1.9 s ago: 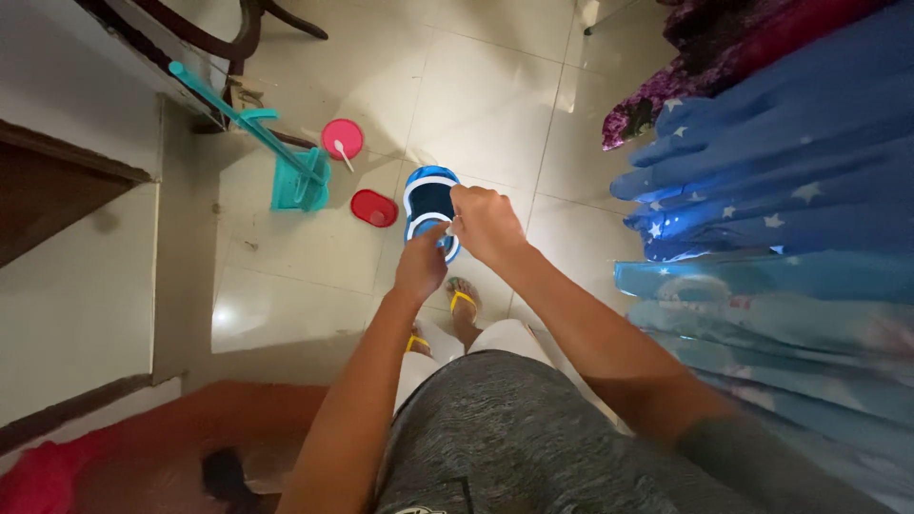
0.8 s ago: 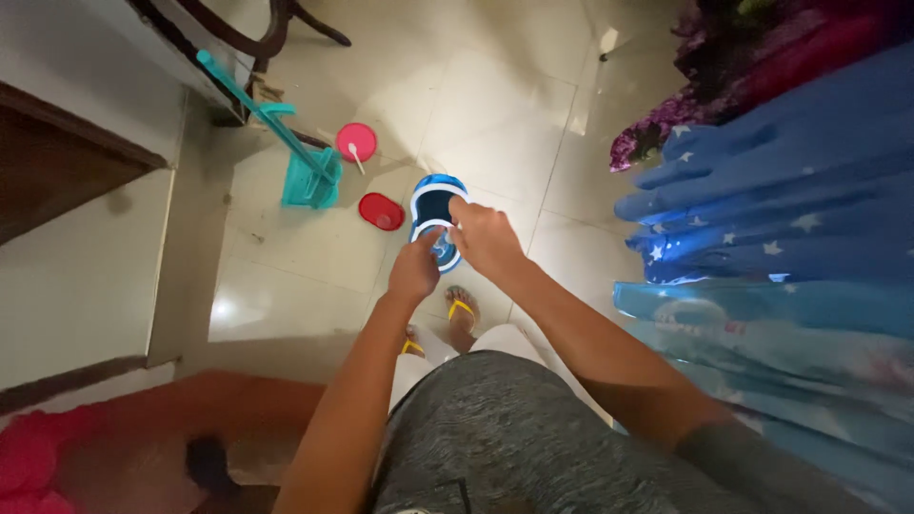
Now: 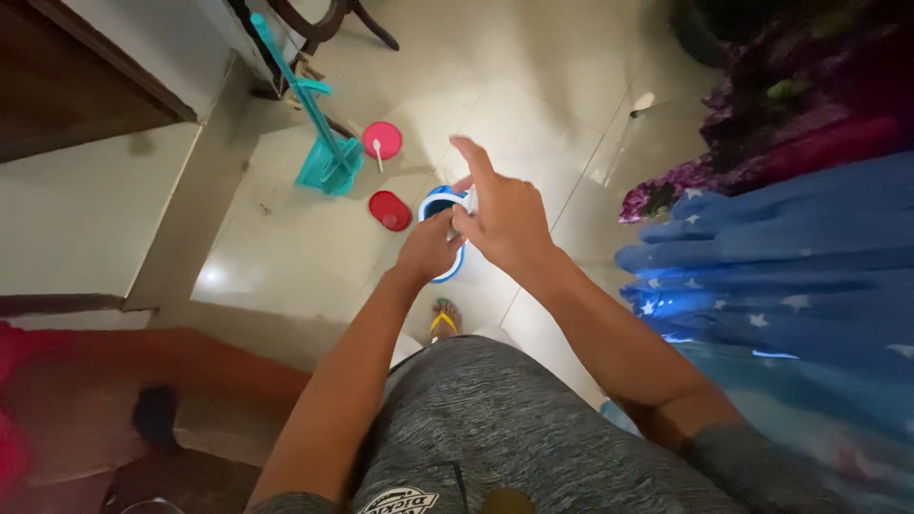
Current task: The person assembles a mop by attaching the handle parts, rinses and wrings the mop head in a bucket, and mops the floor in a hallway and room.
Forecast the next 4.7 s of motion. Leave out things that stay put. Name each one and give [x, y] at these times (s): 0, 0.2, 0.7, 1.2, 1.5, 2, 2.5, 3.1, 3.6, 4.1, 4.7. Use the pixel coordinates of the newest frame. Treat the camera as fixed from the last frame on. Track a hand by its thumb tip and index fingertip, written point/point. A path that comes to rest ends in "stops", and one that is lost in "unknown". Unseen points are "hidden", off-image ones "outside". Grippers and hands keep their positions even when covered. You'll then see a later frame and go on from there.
spin mop with round blue head and white-and-metal handle: [457, 218] [464, 209] [411, 212] [262, 225] [208, 209] [26, 235] outside outside outside outside outside
left hand: [462, 238]/[459, 210] [470, 221]/[457, 193] [424, 147]/[391, 127] [105, 141]/[75, 123] [124, 249]/[107, 234] [91, 255]/[79, 244] outside outside outside outside outside
right hand: [459, 212]/[456, 142] [465, 194]/[486, 98] [440, 214]/[420, 178] [312, 245]/[307, 232] [213, 232]/[209, 217] outside outside outside outside outside outside

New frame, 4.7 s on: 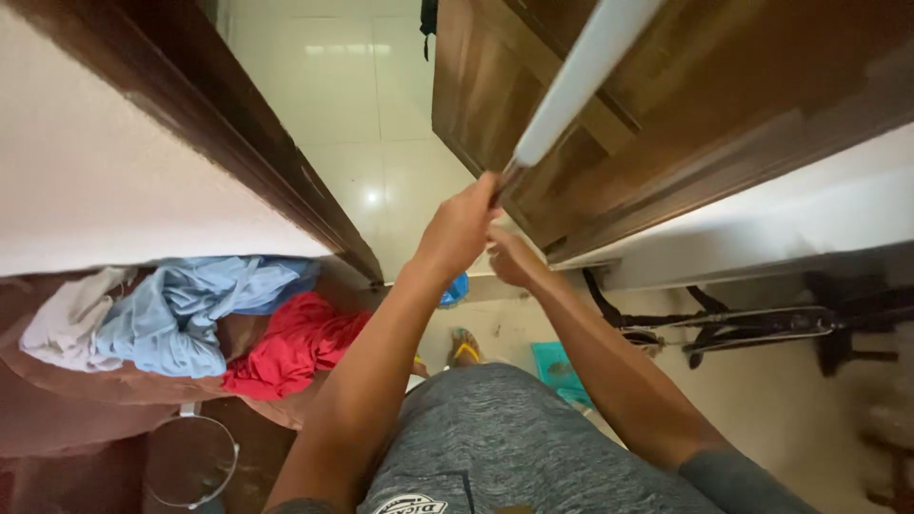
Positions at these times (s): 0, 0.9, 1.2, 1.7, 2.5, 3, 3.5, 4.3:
spin mop with round blue head and white-and-metal handle: [493, 207] [440, 160] [432, 121] [408, 77] [374, 84] [333, 70] [357, 146] [322, 139]
left hand: [498, 209]/[492, 196] [458, 178]/[470, 160] [456, 157]/[459, 145] [426, 178]/[425, 149] [404, 170]/[407, 140] [399, 180]/[399, 149] [403, 176]/[404, 147] [383, 193]/[367, 165]
right hand: [491, 248]/[474, 228] [500, 157]/[483, 175] [516, 166]/[497, 150] [456, 118]/[454, 102] [432, 149]/[429, 152] [395, 116]/[397, 119] [457, 175]/[446, 168] [403, 170]/[397, 172]

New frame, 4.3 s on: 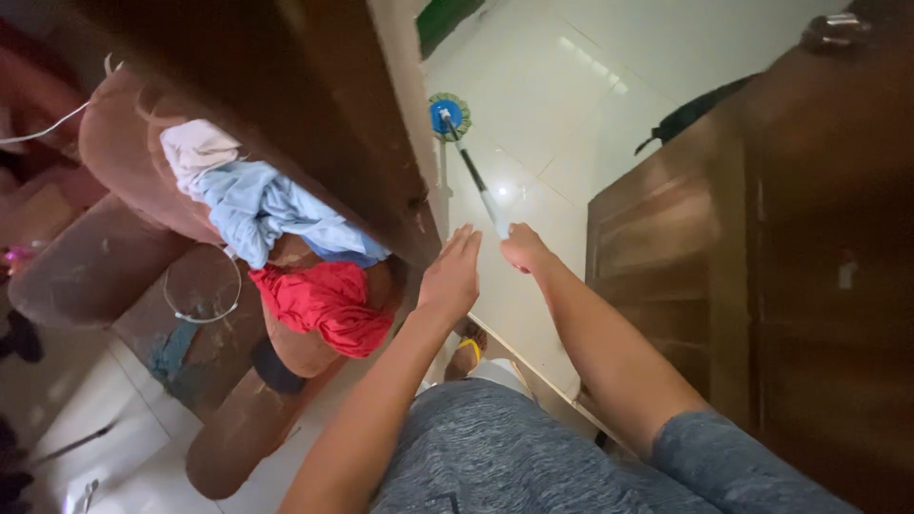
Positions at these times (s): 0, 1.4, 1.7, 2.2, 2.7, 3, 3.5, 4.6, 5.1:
spin mop with round blue head and white-and-metal handle: [471, 168] [460, 238] [472, 222] [501, 223] [470, 177] [483, 209] [482, 203] [515, 259] [466, 224]
left hand: [467, 268]/[476, 235] [439, 321]/[448, 282] [471, 313]/[476, 273] [492, 303]/[494, 265] [484, 307]/[487, 269] [496, 302]/[504, 266] [492, 309]/[494, 273] [521, 316]/[531, 283] [485, 322]/[490, 295]
right hand: [510, 247]/[505, 242] [512, 310]/[512, 303] [532, 295]/[527, 285] [566, 298]/[562, 279] [516, 247]/[512, 241] [555, 276]/[545, 265] [546, 265]/[541, 244] [616, 317]/[599, 292] [533, 284]/[525, 269]

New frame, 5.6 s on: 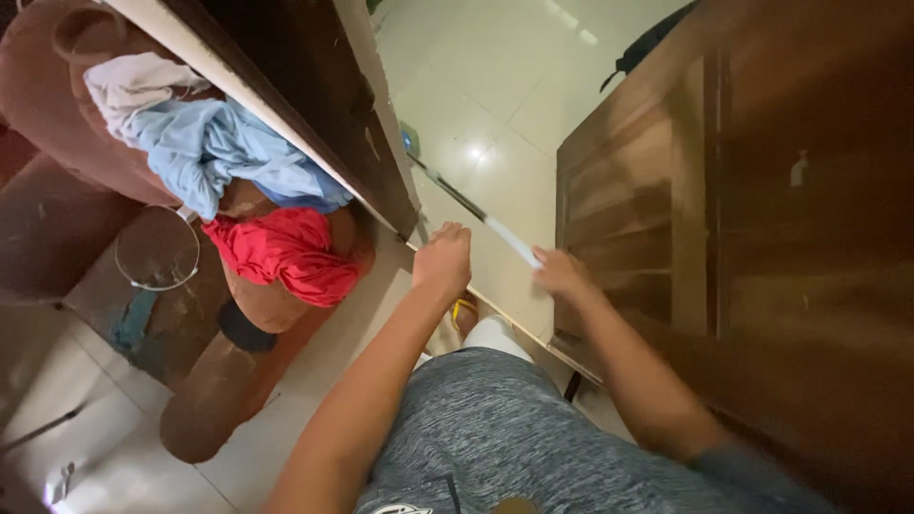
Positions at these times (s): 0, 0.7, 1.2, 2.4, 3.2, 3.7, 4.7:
spin mop with round blue head and white-and-metal handle: [451, 190] [438, 166] [451, 196] [477, 236] [440, 161] [474, 230] [475, 230]
right hand: [537, 270]/[531, 253] [514, 236]/[514, 231] [515, 280]/[508, 267] [538, 340]/[537, 319] [503, 246]/[492, 222] [538, 310]/[538, 315] [544, 310]/[543, 315]

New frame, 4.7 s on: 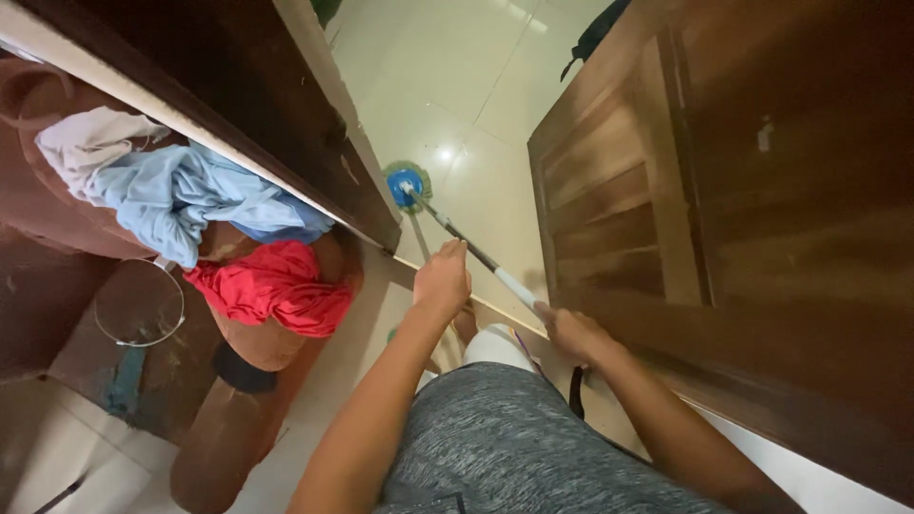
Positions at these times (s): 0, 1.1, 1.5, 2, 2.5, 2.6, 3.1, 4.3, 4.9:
spin mop with round blue head and white-and-metal handle: [463, 240] [464, 190] [486, 229] [449, 134] [485, 177] [496, 196] [488, 167] [467, 146] [481, 211]
left hand: [461, 270]/[463, 247] [460, 268]/[462, 241] [469, 269]/[471, 239] [442, 277]/[440, 251] [463, 269]/[463, 245] [465, 270]/[466, 244] [458, 269]/[458, 241] [455, 278]/[451, 243] [452, 277]/[451, 244]
right hand: [543, 309]/[543, 313] [533, 279]/[527, 259] [563, 332]/[554, 305] [508, 202]/[505, 196] [546, 271]/[543, 255] [562, 297]/[555, 277] [535, 257]/[532, 237] [502, 227]/[499, 202] [522, 312]/[521, 283]

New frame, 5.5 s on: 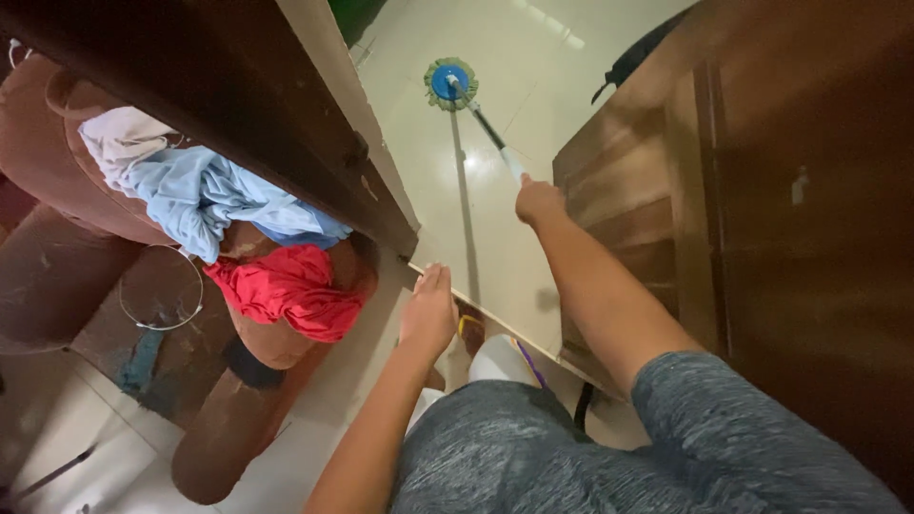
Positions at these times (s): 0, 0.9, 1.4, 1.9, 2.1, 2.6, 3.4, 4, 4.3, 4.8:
spin mop with round blue head and white-and-metal handle: [486, 126] [512, 251] [495, 243] [482, 197] [478, 217] [468, 312] [448, 264] [456, 319] [454, 319] [444, 234]
left hand: [447, 299]/[444, 270] [477, 317]/[483, 279] [453, 333]/[463, 302] [454, 321]/[457, 288] [458, 327]/[461, 295] [447, 367]/[455, 331] [422, 381]/[432, 348] [429, 387]/[441, 353] [424, 381]/[433, 349] [426, 368]/[435, 333]
right hand: [529, 193]/[528, 179] [544, 367]/[540, 335] [522, 353]/[527, 328] [512, 295]/[513, 276] [518, 320]/[515, 297] [526, 444]/[515, 397] [472, 367]/[482, 335] [478, 439]/[490, 403] [479, 443]/[488, 400] [473, 327]/[478, 302]

